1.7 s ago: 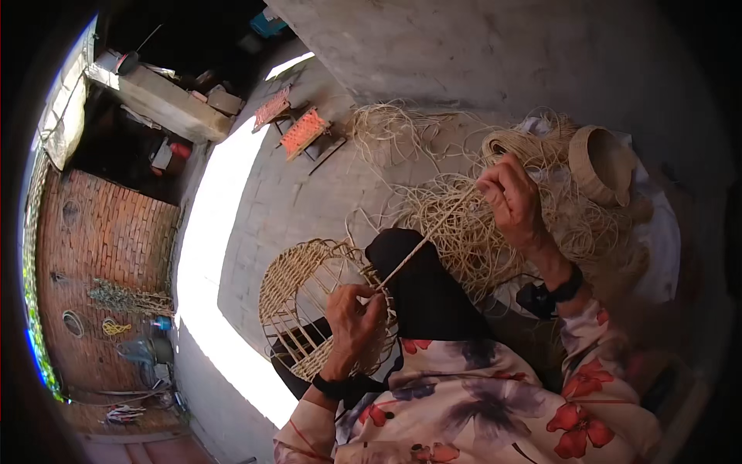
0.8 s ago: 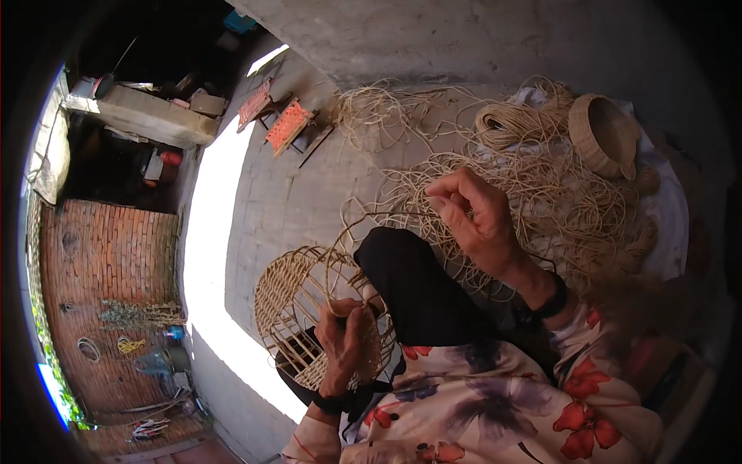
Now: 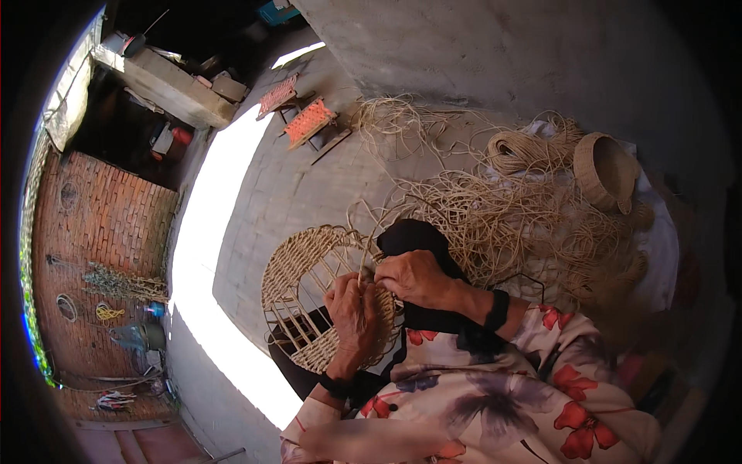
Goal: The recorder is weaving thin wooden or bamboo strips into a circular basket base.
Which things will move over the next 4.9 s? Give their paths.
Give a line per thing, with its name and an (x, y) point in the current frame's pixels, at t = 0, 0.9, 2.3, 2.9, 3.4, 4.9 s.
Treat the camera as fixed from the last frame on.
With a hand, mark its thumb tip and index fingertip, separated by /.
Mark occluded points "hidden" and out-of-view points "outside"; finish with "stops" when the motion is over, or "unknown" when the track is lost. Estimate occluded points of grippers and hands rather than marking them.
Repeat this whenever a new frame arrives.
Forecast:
round woven basket base: (328, 299) (329, 301) (336, 298) (334, 303) (315, 320) (330, 307)
thin tan weaving strands: (369, 261) (378, 273) (358, 275) (351, 301) (314, 329) (296, 343)
left hand: (370, 289)/(365, 286) (372, 273)/(368, 249) (358, 289)/(359, 264) (321, 339)/(320, 327) (290, 352)/(300, 350) (272, 354)/(269, 346)
right hand: (382, 283)/(381, 280) (392, 310)/(393, 286) (362, 289)/(365, 285) (385, 263)/(387, 262) (340, 309)/(326, 299) (365, 293)/(358, 291)

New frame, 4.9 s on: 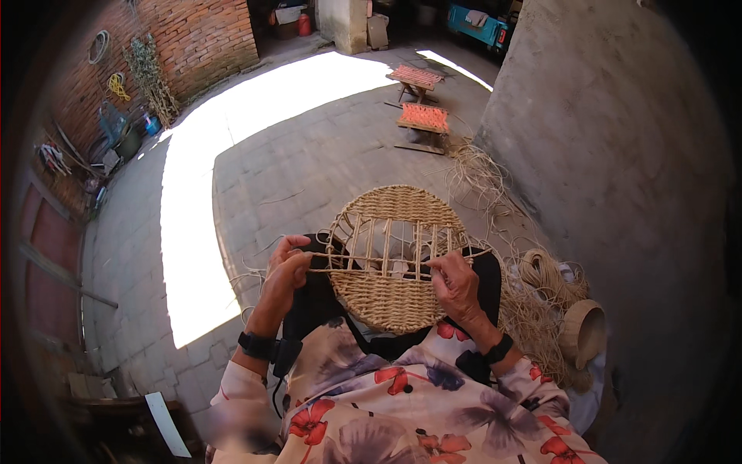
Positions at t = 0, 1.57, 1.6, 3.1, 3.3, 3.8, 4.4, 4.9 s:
thin tan weaving strands: (342, 262) (316, 261) (315, 259) (337, 261) (285, 258) (334, 264) (311, 273) (286, 265)
left hand: (307, 252)/(306, 243) (288, 255)/(288, 243) (293, 256)/(292, 245) (326, 265)/(324, 262) (239, 249)/(237, 256) (324, 265)/(319, 263) (306, 262)/(310, 252) (243, 258)/(245, 271)
right hand: (438, 270)/(435, 264) (448, 260)/(449, 261) stops

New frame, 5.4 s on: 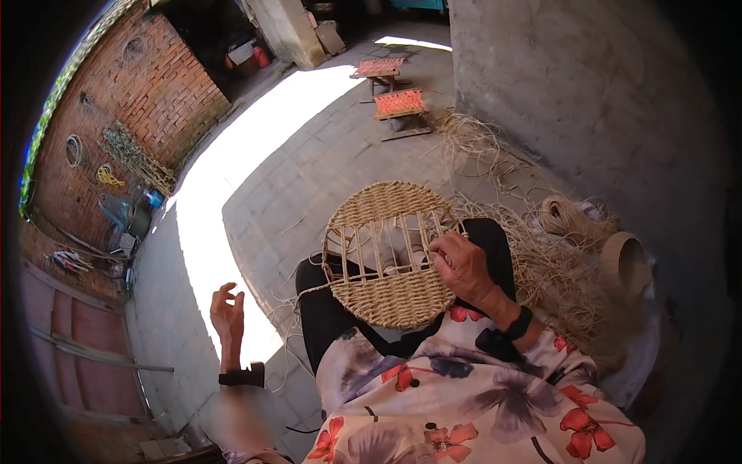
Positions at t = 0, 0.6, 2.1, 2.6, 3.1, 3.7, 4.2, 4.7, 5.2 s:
thin tan weaving strands: (301, 293) (313, 292) (355, 288) (355, 280) (354, 283) (354, 289) (367, 286) (371, 282) (428, 243)
left hand: (240, 296)/(233, 286) (390, 278)/(388, 275) (334, 292)/(331, 290) (339, 287)/(332, 285) (339, 291)/(335, 289) (341, 291)/(345, 296) (342, 288)/(347, 299) stops
right hand: (438, 257)/(438, 251) (439, 278)/(431, 271) (381, 276)/(371, 272) (351, 274)/(344, 270) (353, 281)/(345, 277) (351, 287)/(346, 285) (380, 286)/(372, 281) (385, 288)/(385, 282) (528, 199)/(531, 193)

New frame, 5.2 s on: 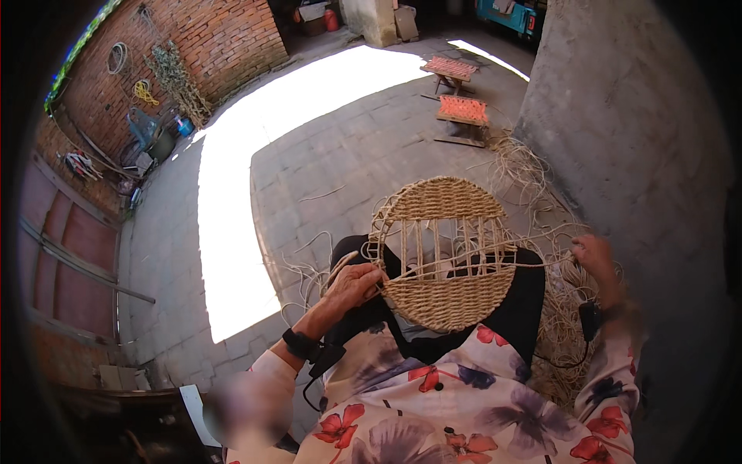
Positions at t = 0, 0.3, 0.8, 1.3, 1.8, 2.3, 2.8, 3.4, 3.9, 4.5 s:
thin tan weaving strands: (470, 254) (436, 242) (423, 263) (402, 273) (388, 268) (381, 255) (386, 264) (384, 273) (404, 269) (394, 280)
left hand: (381, 271)/(387, 284) (377, 271)/(384, 282) (388, 283)/(384, 286) (380, 276)/(386, 284) (376, 275)/(363, 265) (377, 278)/(371, 265) (373, 285)/(373, 271) (372, 293)/(372, 278) (369, 287)/(365, 281) (364, 286)/(367, 281)
right hand: (571, 243)/(573, 238) (455, 295)/(449, 301) (439, 258)/(424, 266) (418, 268)/(408, 269) (399, 279)/(395, 273) (390, 262)/(388, 254) (389, 274)/(389, 258) (390, 276)/(391, 273) (436, 269)/(429, 281) (440, 263)/(429, 278)

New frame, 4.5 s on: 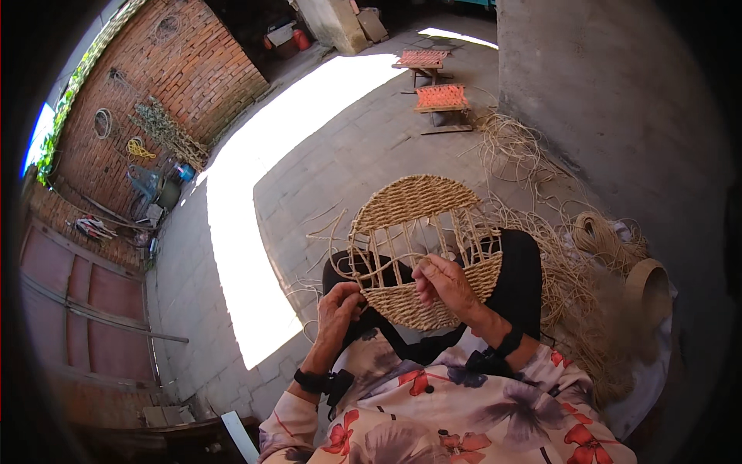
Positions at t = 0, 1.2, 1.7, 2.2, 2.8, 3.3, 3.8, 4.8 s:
thin tan weaving strands: (383, 285) (362, 285) (276, 258) (398, 281) (387, 260) (444, 265) (434, 266) (470, 244)
left hand: (356, 295)/(360, 290) (339, 270)/(335, 259) (168, 261)/(143, 225) (372, 286)/(368, 285) (390, 282)/(384, 284) (395, 283)/(395, 281) (412, 276)/(406, 279) (441, 276)/(437, 274)
right hand: (422, 262)/(416, 278) (425, 262)/(423, 265) (360, 298)/(358, 291) (432, 265)/(431, 274) (394, 260)/(393, 256) (488, 238)/(492, 239) (430, 239)/(426, 239) (502, 219)/(495, 225)

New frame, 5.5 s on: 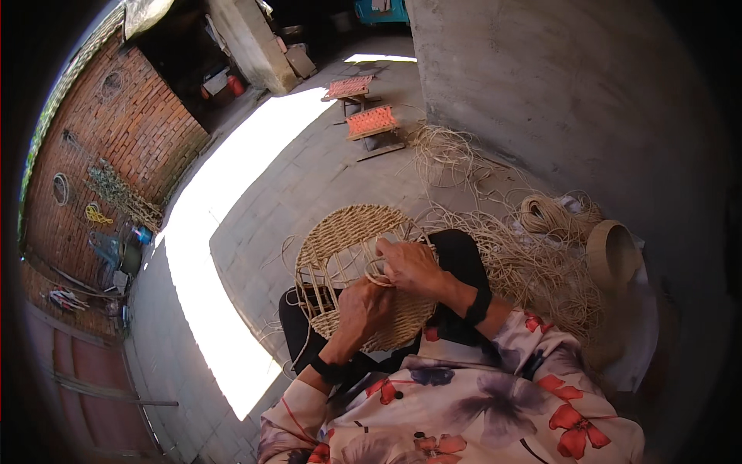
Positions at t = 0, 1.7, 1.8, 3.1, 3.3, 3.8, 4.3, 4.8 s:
thin tan weaving strands: (376, 273) (422, 262) (421, 261) (456, 259) (444, 262) (446, 262) (438, 262) (451, 264)
left hand: (389, 292)/(388, 287) (307, 257)/(307, 234) (292, 261)/(292, 238) (360, 279)/(359, 269) (373, 260)/(372, 250) (386, 273)/(382, 275) (331, 304)/(332, 300) (351, 315)/(351, 307)
right hand: (389, 265)/(386, 250) (441, 267)/(442, 264) (441, 266)/(442, 263) (489, 256)/(491, 253) (461, 254)/(459, 245) (461, 262)/(464, 259) (455, 267)/(450, 255) (468, 258)/(472, 256)

